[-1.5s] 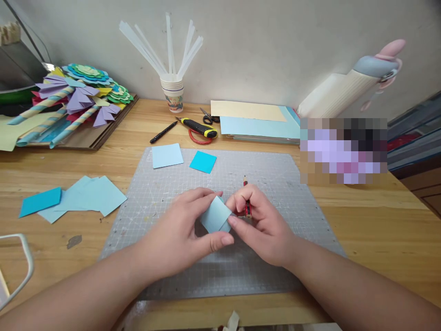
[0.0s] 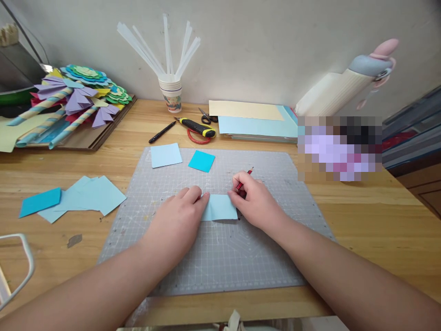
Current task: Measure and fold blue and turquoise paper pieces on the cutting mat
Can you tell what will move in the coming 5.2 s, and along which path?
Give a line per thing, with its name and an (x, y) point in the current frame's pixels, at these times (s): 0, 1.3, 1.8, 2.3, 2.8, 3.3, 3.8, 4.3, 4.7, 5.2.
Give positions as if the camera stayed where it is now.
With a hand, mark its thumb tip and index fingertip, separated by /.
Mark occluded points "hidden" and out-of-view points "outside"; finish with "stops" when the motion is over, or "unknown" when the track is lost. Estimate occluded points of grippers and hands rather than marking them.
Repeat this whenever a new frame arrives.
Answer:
red and black pencil: (242, 184) (241, 194) (252, 172) (259, 166) (262, 146) (212, 138) (179, 175) (160, 223) (138, 229) (167, 212)
light blue paper piece: (222, 207) (221, 202) (226, 183) (231, 169) (232, 161) (233, 163) stops
small light blue paper offcut: hidden hidden (202, 197) (203, 201) (202, 200) (119, 179) (119, 184) stops
turquoise paper square: (201, 161) (201, 161) (201, 161) (201, 161) (201, 161) (199, 161) (166, 194) (139, 271) (120, 276) (151, 224)
turquoise paper square: hidden hidden hidden hidden hidden hidden (169, 212) (142, 289) (119, 281) (132, 269)
left hand: (200, 206)/(206, 205) (197, 208)/(204, 204) (208, 202)/(198, 190) (202, 199)/(198, 200) (203, 204)/(200, 204) (113, 176)/(105, 165) (153, 202)/(156, 180) (128, 269)/(128, 241) (102, 319)/(111, 294) (103, 318)/(115, 290)
right hand: (232, 193)/(237, 193) (239, 203)/(239, 199) (243, 184)/(244, 182) (246, 173)/(251, 170) (243, 158)/(245, 152) (200, 169)/(206, 149) (168, 204)/(176, 184) (143, 257)/(154, 242) (132, 252)/(130, 254) (152, 238)/(156, 239)

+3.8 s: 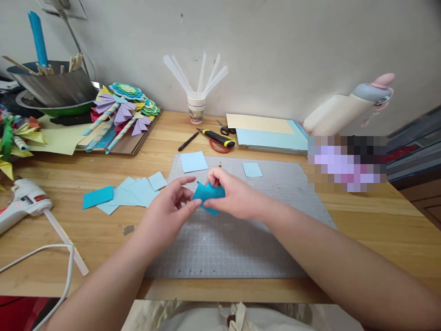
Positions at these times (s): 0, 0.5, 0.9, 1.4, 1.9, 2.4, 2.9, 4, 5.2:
red and black pencil: (218, 178) (203, 216) (185, 220) (208, 207) (178, 229) (181, 221) (180, 221) (178, 222) (184, 212)
turquoise paper square: (208, 193) (191, 252) (179, 255) (198, 216) (205, 214) stops
turquoise paper square: (210, 208) (191, 268) (168, 262) (172, 255) (167, 262) (164, 256) (160, 258) (160, 257) (165, 254)
left hand: (199, 199)/(195, 182) (178, 252)/(174, 230) (156, 292)/(167, 271) (157, 291)/(165, 270) (160, 299)/(170, 285) (154, 299)/(165, 281) (150, 300)/(156, 273) (150, 300)/(157, 273) (157, 287)/(164, 278)
right hand: (208, 201)/(216, 186) (191, 243)/(200, 231) (180, 239)/(182, 239) (194, 229)/(201, 229) (167, 267)/(172, 252) (173, 245)/(177, 241) (173, 245)/(177, 242) (171, 244)/(175, 242) (178, 237)/(178, 236)

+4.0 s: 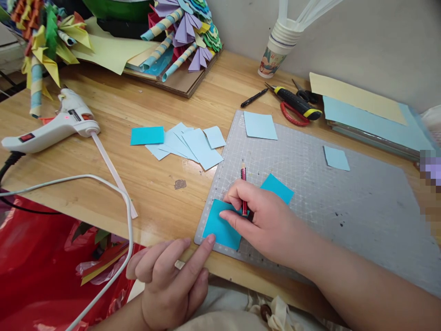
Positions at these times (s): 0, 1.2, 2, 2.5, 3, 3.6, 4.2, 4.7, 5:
red and black pencil: (244, 190) (250, 180) (245, 192) (240, 201) (243, 199) (272, 179) (261, 181) (350, 154) (303, 180)
turquoise paper square: (223, 225) (226, 224) (228, 226) (228, 228) (228, 228) (225, 222) (226, 225) (316, 168) (310, 171)
left hand: (197, 264)/(212, 240) (208, 254)/(215, 246) (218, 242)/(223, 225) (217, 245)/(221, 228) (217, 243)/(221, 228) (217, 245)/(222, 225) (214, 264)/(229, 248) stops
right hand: (228, 213)/(242, 213) (235, 206)/(241, 207) (223, 195)/(223, 198) (223, 205)/(225, 211) (223, 202)/(225, 210) (251, 173)/(246, 177) (239, 192)/(242, 187) (318, 163)/(330, 158) (269, 198)/(292, 178)

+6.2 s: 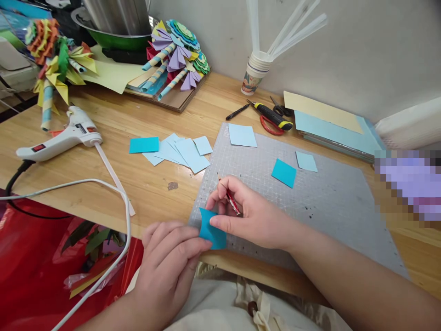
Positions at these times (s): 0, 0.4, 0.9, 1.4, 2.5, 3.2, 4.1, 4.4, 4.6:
red and black pencil: (231, 200) (226, 192) (225, 189) (224, 188) (224, 187) (223, 187) (222, 192) stops
turquoise paper square: (213, 229) (210, 221) stops
left hand: (192, 244)/(207, 247) (183, 250)/(198, 241) (185, 252)/(199, 235) (186, 253)/(199, 234) (188, 248)/(200, 233) (194, 246)/(205, 234) (206, 239)/(208, 236) stops
right hand: (211, 224)/(224, 206) (215, 210)/(221, 204) (214, 208)/(219, 202) (214, 206)/(218, 202) (214, 202)/(219, 199) (214, 203)/(216, 200) (210, 196)/(213, 198) (209, 199)/(213, 201) (209, 198)/(213, 201)

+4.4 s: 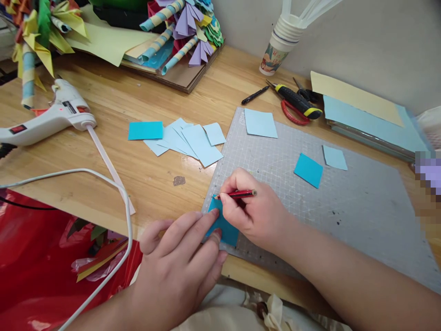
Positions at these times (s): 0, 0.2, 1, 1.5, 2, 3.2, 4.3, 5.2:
red and black pencil: (236, 195) (236, 195) (236, 194) (367, 143) (364, 171) (368, 173) stops
turquoise paper square: (223, 224) (223, 224) (223, 224) (224, 220) (237, 223) (307, 195) (309, 193) (306, 189)
left hand: (218, 246)/(218, 243) (219, 246)/(219, 244) (218, 245)/(220, 243) (220, 214)/(223, 199) (230, 207)/(237, 204) (299, 208)/(295, 213) (304, 207)/(299, 202) (304, 197)/(295, 204)
right hand: (223, 199)/(228, 202) (222, 198)/(228, 202) (222, 198)/(227, 203) (330, 142)/(306, 138) (345, 171)/(360, 185) (318, 214)/(315, 214) (315, 214)/(313, 209) (312, 201)/(313, 207)

